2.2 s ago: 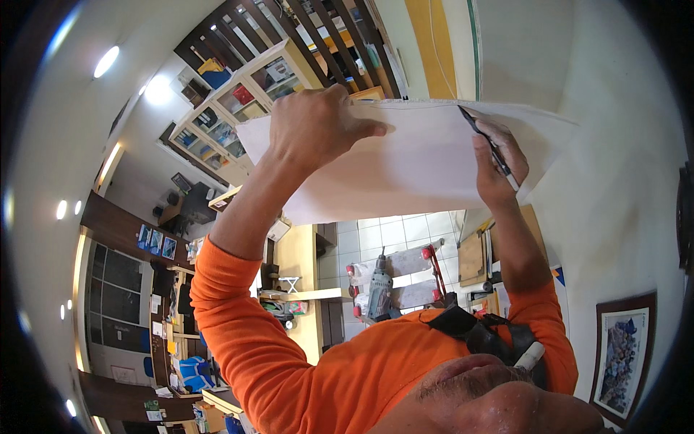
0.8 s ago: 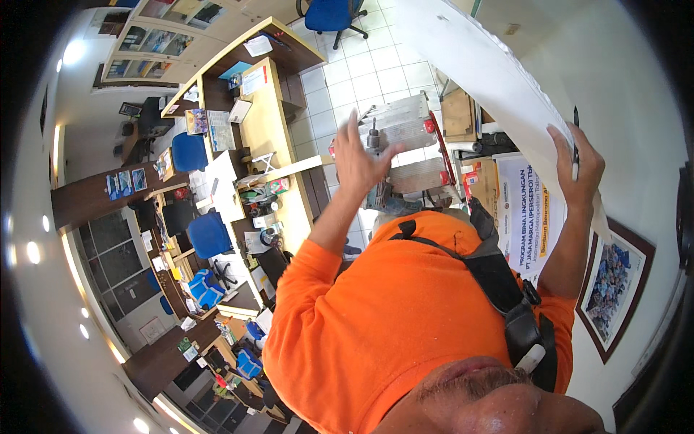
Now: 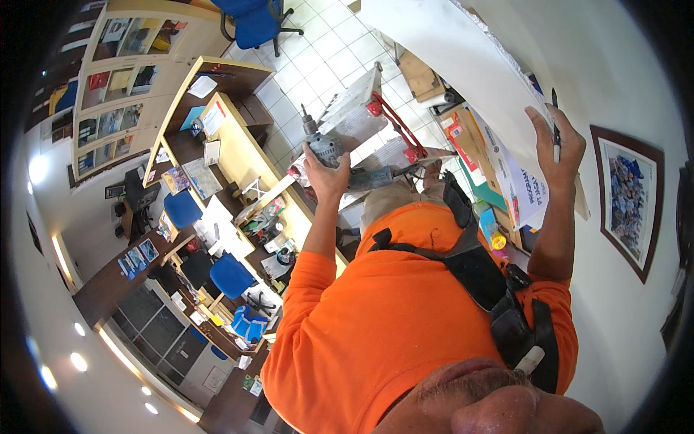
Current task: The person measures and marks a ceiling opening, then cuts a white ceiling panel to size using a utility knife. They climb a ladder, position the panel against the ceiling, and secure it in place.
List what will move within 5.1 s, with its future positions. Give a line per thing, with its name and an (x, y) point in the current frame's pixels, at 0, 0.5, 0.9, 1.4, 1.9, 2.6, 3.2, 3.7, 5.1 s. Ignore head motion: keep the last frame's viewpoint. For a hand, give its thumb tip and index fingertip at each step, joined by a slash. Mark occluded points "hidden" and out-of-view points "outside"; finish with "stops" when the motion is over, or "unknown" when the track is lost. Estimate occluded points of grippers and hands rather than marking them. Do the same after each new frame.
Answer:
white ceiling panel: (477, 67) (475, 88) (463, 105) (469, 121) (479, 152) (468, 150) (468, 173) (466, 192) (475, 240)
black marker pen: (556, 127) (526, 131) (504, 139) (506, 157) (501, 196) (484, 186) (482, 205) (469, 209) (477, 245)
left hand: (345, 156)/(301, 144) (345, 192)/(298, 179) (347, 195)/(293, 183) (331, 194)/(286, 183) (317, 184)/(289, 178) (292, 176)/(276, 171) (324, 164)/(311, 158) (362, 146)/(353, 140) (480, 276)/(484, 280)
right hand: (532, 111)/(539, 106) (512, 119)/(517, 120) (492, 130)/(497, 130) (495, 144)/(500, 143) (495, 188)/(498, 186) (479, 180)/(481, 178) (478, 199)/(480, 198) (466, 204)/(470, 203) (471, 245)/(473, 244)

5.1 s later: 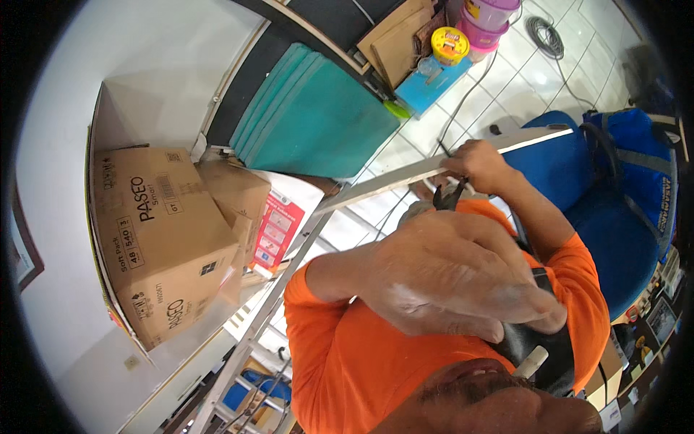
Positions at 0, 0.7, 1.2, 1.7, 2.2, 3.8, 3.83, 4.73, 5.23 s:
white ceiling panel: (434, 167) (483, 109) (549, 59) (595, 38) hidden hidden hidden hidden outside
black marker pen: (448, 154) (473, 164) (505, 119) (567, 119) (580, 91) (586, 23) (586, 21) (556, 30) (549, 22)
white marker cap: (531, 362) (626, 134) outside outside hidden hidden hidden hidden hidden
left hand: (493, 338)/(538, 303) (620, 131)/(630, 86) outside outside unknown
right hand: (453, 177)/(450, 170) (501, 129)/(498, 122) (550, 80)/(552, 77) (610, 69)/(609, 61) unknown

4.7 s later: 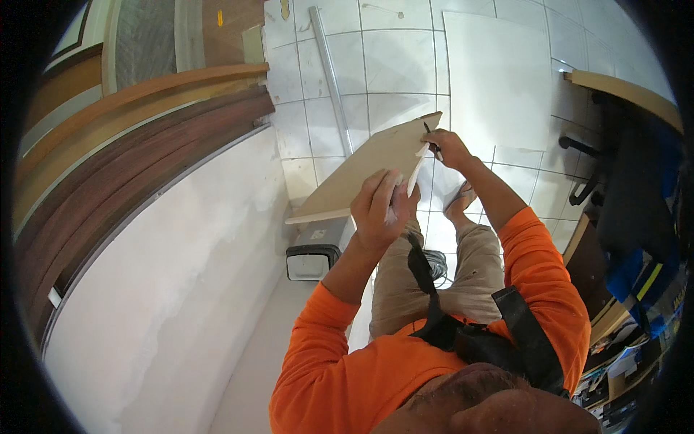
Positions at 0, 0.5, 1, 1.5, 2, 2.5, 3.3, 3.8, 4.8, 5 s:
white ceiling panel: (363, 169) (401, 136) (461, 127) (461, 127) (461, 127) (461, 127) (445, 118) (439, 130) (499, 260) (509, 304)
black marker pen: (433, 141) (418, 130) (431, 130) (418, 122) (414, 122) (415, 123) (460, 156) (460, 156) hidden hidden
white marker cap: (397, 180) (397, 126) (423, 104) (419, 102) (422, 103) (433, 112) (467, 164) hidden hidden hidden
left hand: (399, 181)/(394, 170) (431, 128)/(420, 112) (457, 102)/(446, 95) (456, 101)/(444, 95) (455, 99)/(443, 91) (470, 111)/(452, 89) (432, 122)/(416, 113) (424, 143)/(414, 128) (508, 242)/(515, 230) (519, 295)/(524, 287)
right hand: (432, 146)/(423, 138) (440, 134)/(432, 118) (493, 131)/(485, 126) (489, 127)/(479, 119) (486, 121)/(474, 113) (485, 114)/(470, 122) (481, 189)/(474, 196) (475, 301)/(471, 301) (398, 311)/(394, 305) (395, 315)/(392, 310)

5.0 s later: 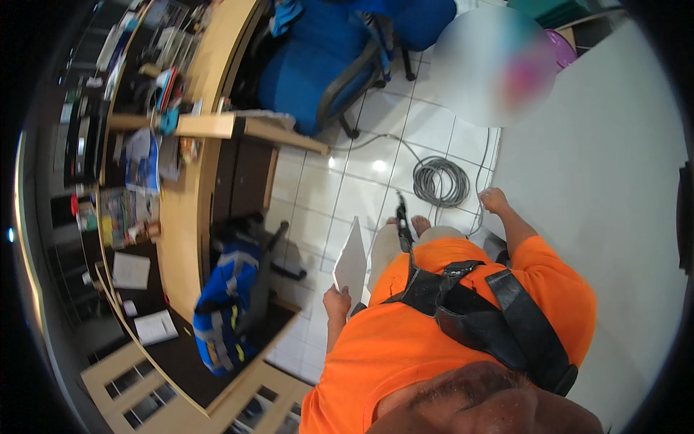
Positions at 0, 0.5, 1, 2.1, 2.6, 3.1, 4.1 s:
white ceiling panel: (350, 266) (375, 121) (432, 45) outside outside outside (458, 70)
left hand: (345, 287)/(341, 285) (360, 142)/(355, 137) (421, 36)/(415, 37) outside outside outside (467, 86)/(465, 104)
right hand: (479, 197)/(480, 197) (495, 191)/(497, 197) (503, 132)/(506, 136) unknown

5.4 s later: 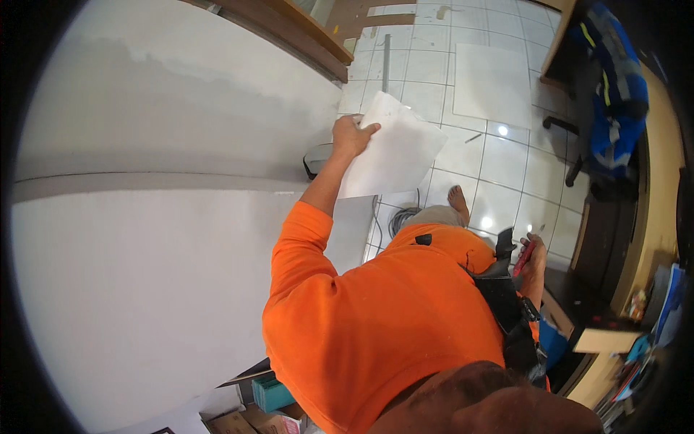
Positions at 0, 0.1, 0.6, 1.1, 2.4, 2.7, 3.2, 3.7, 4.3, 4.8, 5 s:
white ceiling panel: (390, 150) (382, 136) (360, 58) (352, 37) (370, 47) (369, 45) stops
red utility knife: (524, 256) (526, 234) (497, 132) (447, 131) (403, 37) (404, 43) (406, 47) (410, 62) (405, 48) (418, 67) (408, 46)
left hand: (379, 127)/(367, 122) (376, 117)/(366, 115) (336, 47)/(333, 50) (339, 32)/(338, 34) (376, 32)/(372, 25) (375, 31)/(372, 26) (373, 32)/(371, 26) stops
right hand: (537, 229)/(529, 231) (535, 211)/(530, 214) (490, 111)/(492, 122) (443, 142)/(454, 139) (402, 44)/(408, 38) (402, 48)/(408, 42) (403, 52)/(408, 44) (407, 62)/(413, 54) (404, 53)/(408, 44) (414, 66)/(419, 58) (406, 55)/(411, 48)

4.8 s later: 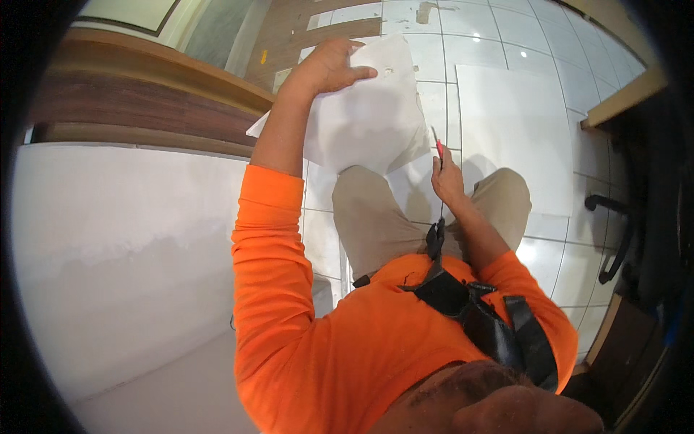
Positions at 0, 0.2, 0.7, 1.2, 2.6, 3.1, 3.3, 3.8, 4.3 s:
red utility knife: (439, 149) (429, 108) (432, 123) (427, 112) (438, 113) (441, 134) (443, 122) (440, 136) (441, 133)
left hand: (374, 72)/(358, 47) (370, 79)/(356, 58) (373, 82)/(358, 57) (376, 79)/(365, 59) (390, 84)/(377, 61) (392, 86)/(382, 62) (385, 87)/(376, 67) (387, 87)/(379, 65) (385, 82)/(378, 61)
right hand: (434, 147)/(440, 131) (426, 128)/(432, 111) (426, 133)/(433, 117) (425, 128)/(432, 110) (434, 129)/(440, 115) (436, 147)/(442, 135) (435, 135)/(442, 122) (436, 144)/(443, 134) (435, 140)/(441, 132)

